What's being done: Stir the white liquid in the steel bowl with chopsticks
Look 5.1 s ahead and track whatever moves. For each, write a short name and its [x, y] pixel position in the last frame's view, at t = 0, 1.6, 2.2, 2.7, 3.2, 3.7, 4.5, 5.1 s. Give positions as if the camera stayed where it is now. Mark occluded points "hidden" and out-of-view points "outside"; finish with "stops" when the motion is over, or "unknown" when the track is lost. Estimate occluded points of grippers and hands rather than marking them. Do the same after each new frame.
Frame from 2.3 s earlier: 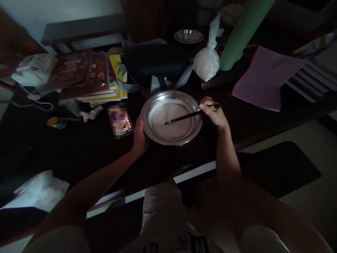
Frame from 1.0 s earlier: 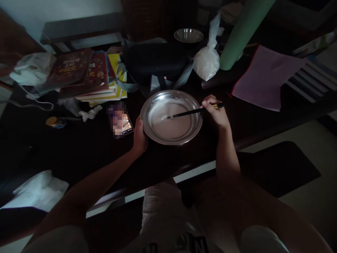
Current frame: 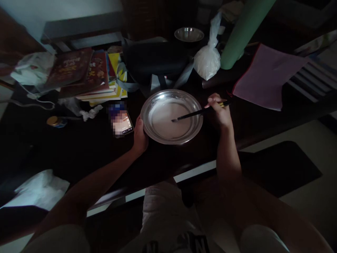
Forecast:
black chopsticks: [201, 112] [199, 111] [200, 111] [193, 113] [197, 115] [197, 111] [194, 114] [195, 115]

